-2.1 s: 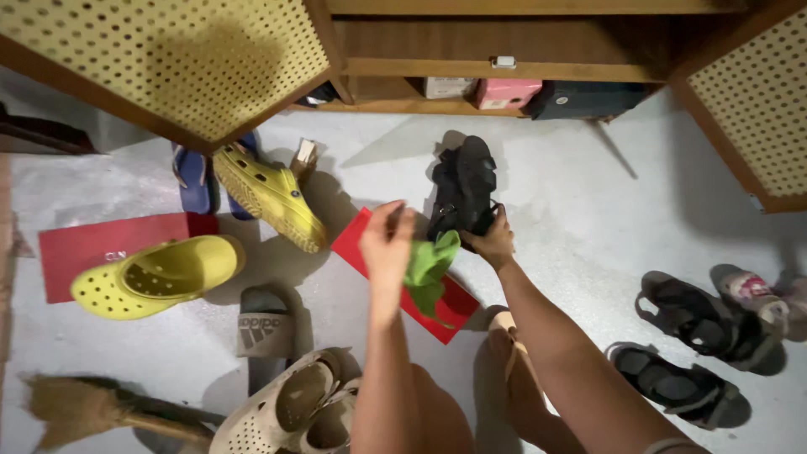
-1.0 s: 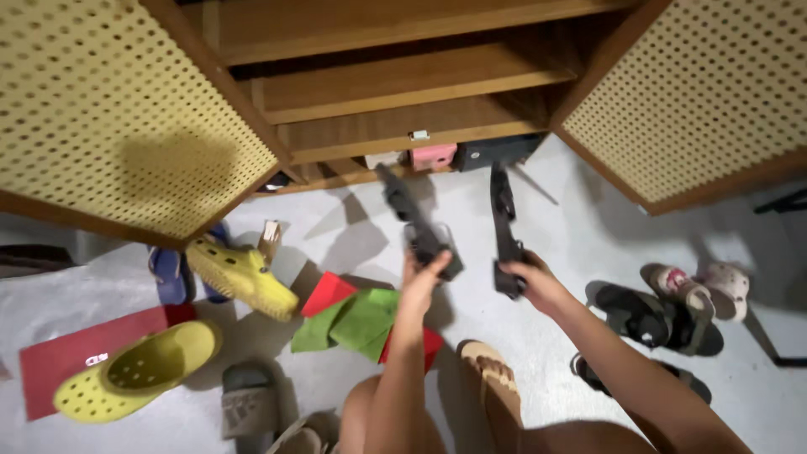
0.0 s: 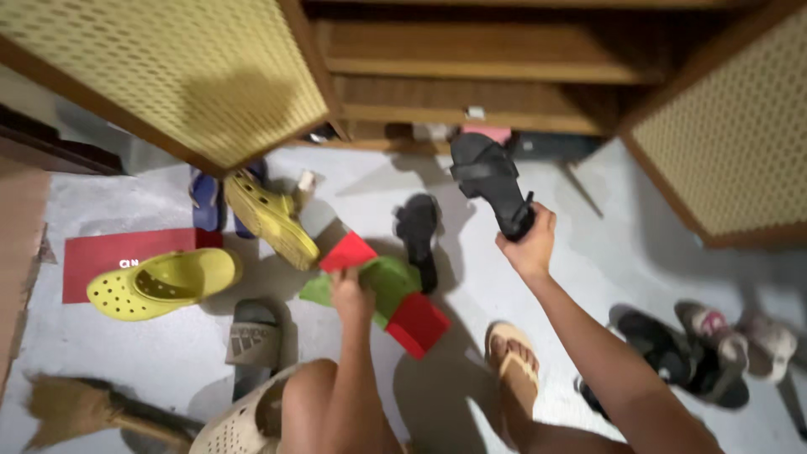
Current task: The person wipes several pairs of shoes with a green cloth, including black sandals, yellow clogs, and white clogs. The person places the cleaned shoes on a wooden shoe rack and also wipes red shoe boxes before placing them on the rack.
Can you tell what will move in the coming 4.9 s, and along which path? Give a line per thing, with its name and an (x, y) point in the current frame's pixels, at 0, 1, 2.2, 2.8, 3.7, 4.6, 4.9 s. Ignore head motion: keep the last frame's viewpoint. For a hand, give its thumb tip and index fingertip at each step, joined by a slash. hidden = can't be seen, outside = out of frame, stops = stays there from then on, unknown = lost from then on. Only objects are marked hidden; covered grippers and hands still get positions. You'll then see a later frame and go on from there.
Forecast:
green cloth: (376, 284) (529, 178) (526, 135) (510, 226) (516, 224) (564, 224) (527, 230)
black strappy sandal: (492, 183) (537, 201) (551, 170) (500, 154) (526, 163) (567, 145) (591, 137)
left hand: (377, 287)/(353, 265) (511, 190)/(515, 165) (490, 175)/(508, 153) (501, 167)/(493, 175) (514, 176)/(508, 180) (552, 201)/(552, 171) (513, 210)/(516, 193)
right hand: (503, 232)/(533, 204) (537, 236)/(570, 204) (558, 224)/(594, 196) (527, 228)/(537, 189) (590, 189)/(548, 187) (588, 187)/(590, 168) (599, 191)/(619, 167)

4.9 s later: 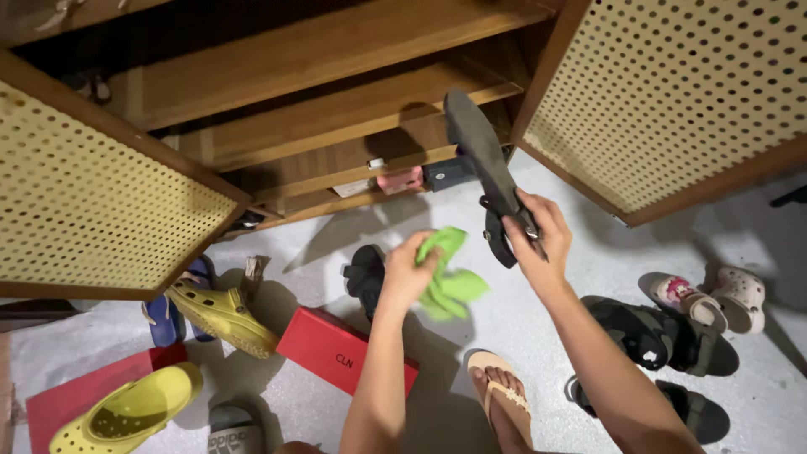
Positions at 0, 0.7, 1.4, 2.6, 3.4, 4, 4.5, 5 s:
green cloth: (446, 275) (435, 231) (491, 280) (432, 196) (419, 234) (400, 264) (414, 211) (426, 216)
black strappy sandal: (487, 170) (472, 188) (483, 191) (465, 199) (461, 213) (457, 233) (451, 211) (447, 208)
left hand: (440, 252)/(440, 234) (422, 217)/(409, 193) (496, 285)/(513, 259) (448, 231)/(450, 195) (430, 214)/(399, 176) (405, 240)/(403, 225) (442, 243)/(426, 203) (448, 244)/(439, 204)
right hand: (508, 218)/(520, 192) (514, 211)/(506, 201) (527, 208)/(505, 215) (507, 225)/(494, 232) (506, 229)/(493, 237) (502, 236)/(486, 243) (490, 232)/(480, 236) (486, 240)/(480, 242)

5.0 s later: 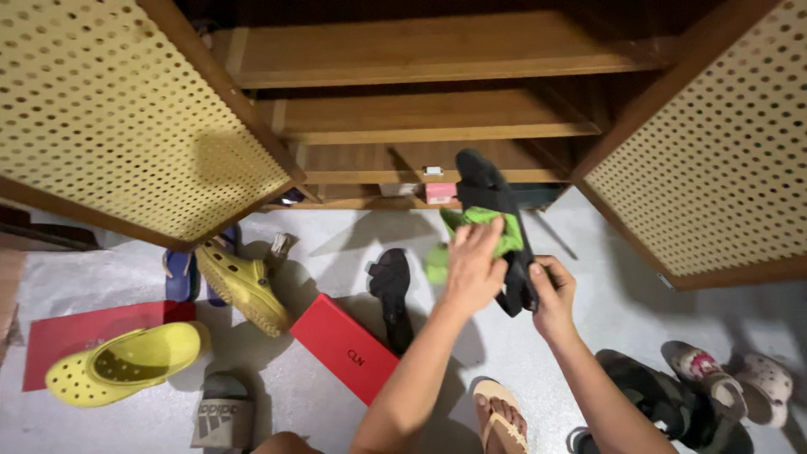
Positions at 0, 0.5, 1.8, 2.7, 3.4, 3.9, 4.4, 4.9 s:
green cloth: (483, 231) (488, 231) (479, 235) (446, 251) (460, 218) (447, 192) (472, 239) (391, 334)
black strappy sandal: (499, 227) (500, 235) (514, 227) (467, 244) (495, 243) (557, 229) (521, 247) (524, 308)
left hand: (499, 262)/(499, 222) (496, 250)/(490, 214) (477, 283)/(479, 236) (459, 258)/(448, 216) (486, 242)/(481, 235) (474, 233)/(475, 192) (470, 256)/(462, 214) (397, 291)/(378, 283)
right hand: (533, 268)/(525, 267) (529, 269)/(528, 263) (559, 261)/(535, 257) (503, 272)/(500, 268) (533, 279)/(531, 275) (603, 266)/(574, 255) (562, 269)/(540, 261) (549, 287)/(557, 289)

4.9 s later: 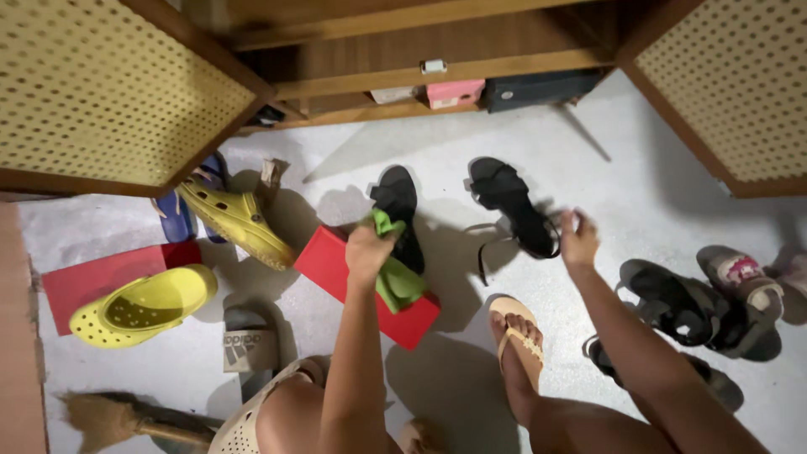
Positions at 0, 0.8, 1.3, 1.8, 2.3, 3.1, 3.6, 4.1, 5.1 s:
green cloth: (395, 267) (425, 246) (452, 185) (389, 185) (412, 215) (442, 209) (456, 204) (462, 199) (516, 202)
black strappy sandal: (400, 212) (440, 206) (475, 247) (491, 217) (488, 229) (473, 201) (489, 209) (502, 203) (534, 149)
left hand: (398, 223)/(377, 215) (411, 221)/(404, 200) (439, 204)/(441, 168) (430, 186)/(434, 155) (417, 209)/(428, 180) (490, 247)/(464, 213) (508, 253)/(484, 229) (527, 208)/(494, 197) (519, 261)/(522, 223)
right hand: (567, 207)/(575, 209) (493, 236)/(500, 204) (464, 238)/(460, 233) (481, 230)/(476, 223) (482, 240)/(476, 230) (494, 204)/(463, 212) (508, 211)/(480, 223) (515, 206)/(499, 213) (568, 172)/(507, 166)

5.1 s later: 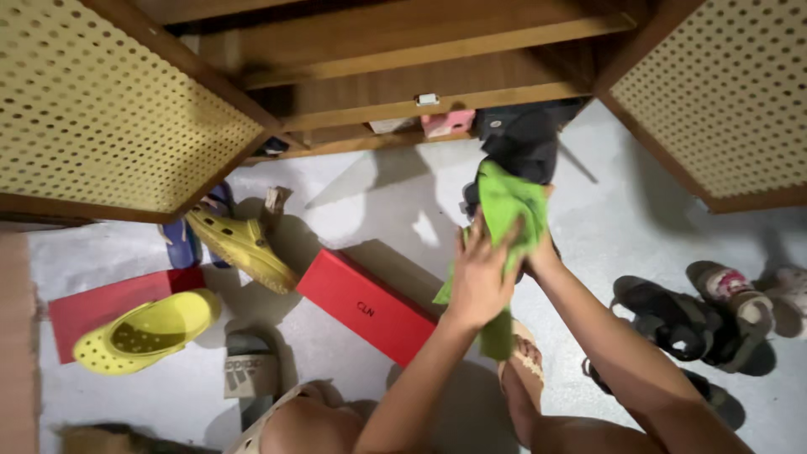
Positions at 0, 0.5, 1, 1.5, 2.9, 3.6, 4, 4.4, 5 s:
green cloth: (507, 221) (482, 230) (490, 247) (409, 264) (313, 354) stops
black strappy sandal: (516, 251) (516, 251) (516, 251) (516, 251) (490, 225) outside outside outside outside
black strappy sandal: (521, 170) (540, 182) (546, 189) (538, 208) (436, 243) outside outside outside outside
left hand: (513, 277)/(513, 241) (486, 272)/(482, 238) (511, 281)/(505, 254) (433, 278)/(426, 248) (459, 289)/(437, 266) (479, 109)/(452, 71) outside outside outside
right hand: (554, 193)/(497, 189) (580, 183)/(526, 169) (574, 196)/(517, 180) (580, 196)/(536, 174) (508, 267)/(530, 223) (617, 104)/(676, 46) outside outside outside

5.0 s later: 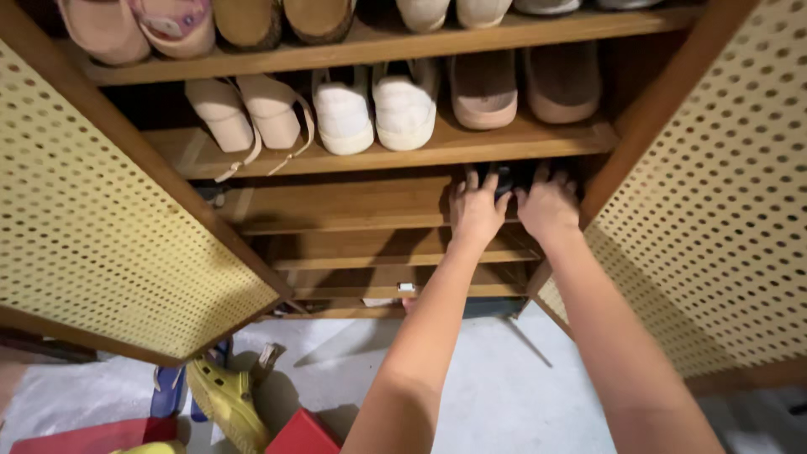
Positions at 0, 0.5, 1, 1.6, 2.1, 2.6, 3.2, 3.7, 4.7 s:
green cloth: outside outside outside outside outside outside outside (164, 386) (341, 279)
black strappy sandal: (540, 174) (431, 237) stops
black strappy sandal: (492, 179) (397, 233) stops
yellow clog: (151, 449) (151, 449) (151, 449) (151, 449) (151, 449) outside outside (173, 354) (416, 340)
left hand: (507, 195)/(496, 172) (479, 267)/(458, 225) outside outside outside outside outside (193, 421)/(178, 401) (368, 316)/(369, 297)
right hand: (518, 195)/(549, 169) (493, 258)/(518, 222) outside/(304, 440) outside outside outside (102, 446)/(75, 452) (208, 357)/(192, 346) (370, 344)/(370, 319)

